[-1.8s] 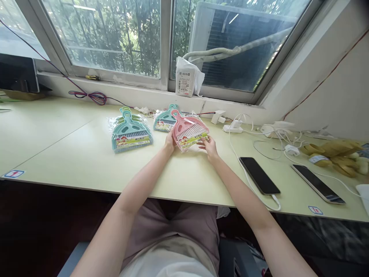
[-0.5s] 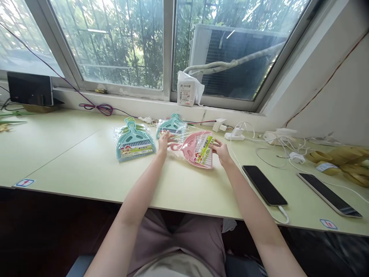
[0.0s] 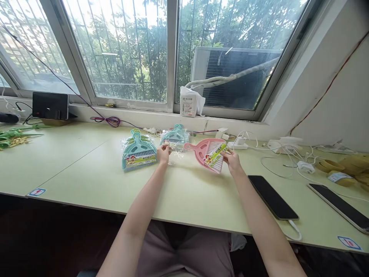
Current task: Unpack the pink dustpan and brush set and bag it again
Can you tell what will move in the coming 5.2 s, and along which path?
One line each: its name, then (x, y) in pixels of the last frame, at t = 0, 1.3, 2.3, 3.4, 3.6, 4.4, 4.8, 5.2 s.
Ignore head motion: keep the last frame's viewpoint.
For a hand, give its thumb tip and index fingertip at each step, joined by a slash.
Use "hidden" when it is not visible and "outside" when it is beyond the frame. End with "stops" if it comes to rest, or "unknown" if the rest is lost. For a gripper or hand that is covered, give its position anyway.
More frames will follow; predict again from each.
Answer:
pink dustpan: (208, 153) (199, 157) (202, 166) (196, 156) (193, 167) (187, 169) (188, 168) (191, 169)
pink hand brush: (208, 152) (198, 157) (201, 163) (224, 157) (228, 156) (218, 173) (219, 173) (220, 168)
clear plastic bag: (175, 152) (173, 159) stops
colorful paper label card: (216, 155) (222, 159) (224, 172) (224, 172) (224, 172) (224, 172) (224, 172) hidden
left hand: (170, 145)/(170, 145) (189, 150)/(190, 148) (196, 154)/(198, 153) (185, 146)/(188, 150) (188, 152)/(185, 160) (182, 152)/(178, 155) (185, 152)/(177, 153) (182, 156)/(177, 160)
right hand: (219, 152)/(222, 148) (225, 153)/(224, 155) (200, 156)/(203, 157) unknown

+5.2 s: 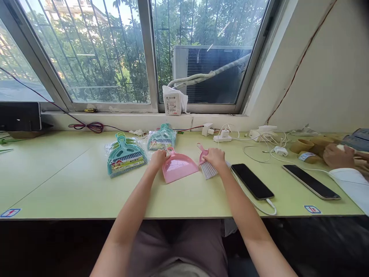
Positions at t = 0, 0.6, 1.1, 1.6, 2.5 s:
pink dustpan: (179, 167) (185, 166) (191, 168) (193, 169) (190, 168)
pink hand brush: (207, 162) (191, 166) (191, 166) (191, 167) (188, 167)
left hand: (170, 155)/(165, 159) (179, 155)/(180, 155) (188, 158)/(189, 156) (190, 158)/(189, 155) (186, 164)/(186, 157)
right hand: (204, 155)/(208, 154) (189, 159)/(193, 159) (188, 156)/(190, 158) (188, 155)/(188, 152) (202, 153)/(203, 152)

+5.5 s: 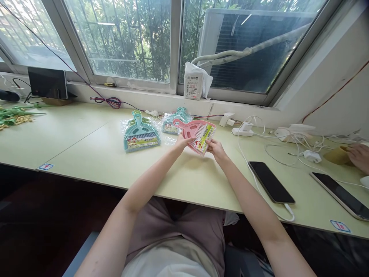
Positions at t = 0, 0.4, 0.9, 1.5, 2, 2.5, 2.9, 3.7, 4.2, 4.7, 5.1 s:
pink dustpan: (197, 134) (208, 132) (208, 135) (205, 141) (203, 135) (204, 128) (201, 129) (206, 126) (213, 128) (205, 131) (208, 131)
pink hand brush: (196, 133) (207, 131) (207, 134) (204, 141) (202, 135) (203, 128) (200, 128) (205, 125) (212, 126) (204, 131) (207, 130)
clear plastic bag: (171, 139) (176, 141) (174, 143) (172, 143) (186, 131) (195, 120) (199, 123) (206, 123) (213, 126) (206, 131) (208, 131)
colorful paper label card: (204, 138) (215, 136) (214, 138) (214, 141) (208, 136) (209, 133) (205, 135) (211, 136) (217, 137) (209, 140) (212, 139)
left hand: (197, 134)/(193, 129) (183, 139)/(185, 134) (187, 147)/(192, 149) (183, 143)/(184, 142) (192, 136)/(193, 134) (180, 123)/(166, 119) (197, 131)/(195, 127) (201, 137)/(198, 132) (213, 147)/(215, 146) (203, 138)/(202, 134) (207, 142)/(205, 138)
right hand: (205, 140)/(204, 140) (216, 139)/(214, 137) (216, 140)/(215, 139) (214, 144)/(213, 143) (209, 138)/(209, 137) (210, 134)/(210, 135) (206, 136)/(206, 137) (214, 135)/(213, 134) (220, 135)/(222, 133) (213, 138)/(213, 136) (215, 139)/(217, 136)

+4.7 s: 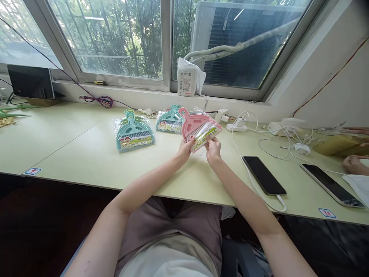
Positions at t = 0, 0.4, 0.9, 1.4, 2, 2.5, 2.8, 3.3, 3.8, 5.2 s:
pink dustpan: (199, 129) (202, 128) (204, 129) (198, 128) (200, 128) (190, 126) (192, 132) (189, 132) (194, 131) (198, 129)
pink hand brush: (198, 128) (201, 127) (202, 127) (197, 127) (199, 127) (189, 125) (192, 130) (189, 131) (193, 129) (199, 128)
clear plastic bag: (199, 128) (202, 128) (204, 129) (199, 128) (201, 129) (192, 128) (193, 134) (190, 133) (195, 132) (198, 130)
colorful paper label card: (204, 137) (206, 136) (207, 137) (202, 135) (204, 135) (192, 131) (193, 136) (190, 136) (196, 136) (195, 136)
left hand: (197, 136)/(196, 132) (201, 139)/(199, 135) (202, 142)/(199, 136) (197, 138)/(195, 133) (199, 141)/(198, 136) (182, 133)/(183, 129) (182, 137)/(186, 135) (183, 139)/(186, 138) (187, 142)/(191, 142) (184, 129)/(185, 130)
right hand: (207, 135)/(207, 133) (209, 135)/(211, 133) (216, 131)/(213, 132) (206, 134)/(207, 130) (207, 135)/(208, 132) unknown

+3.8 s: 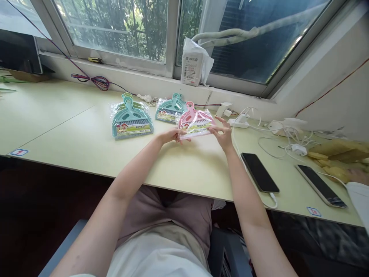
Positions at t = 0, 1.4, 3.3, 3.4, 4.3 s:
pink dustpan: (195, 122) (199, 121) (197, 122) (193, 124) (130, 116)
pink hand brush: (194, 121) (200, 120) (197, 120) (193, 123) (130, 114)
clear plastic bag: (195, 124) (199, 122) (197, 123) (193, 125) (130, 117)
colorful paper label card: (197, 129) (196, 128) (196, 129) (192, 131) (131, 123)
left hand: (187, 133)/(190, 134) (185, 119)/(186, 121) (184, 126)/(185, 127) (179, 129)/(180, 130) unknown
right hand: (209, 127)/(208, 127) (202, 133)/(205, 130) (205, 130)/(206, 123) (202, 132)/(201, 126) (145, 121)/(149, 114)

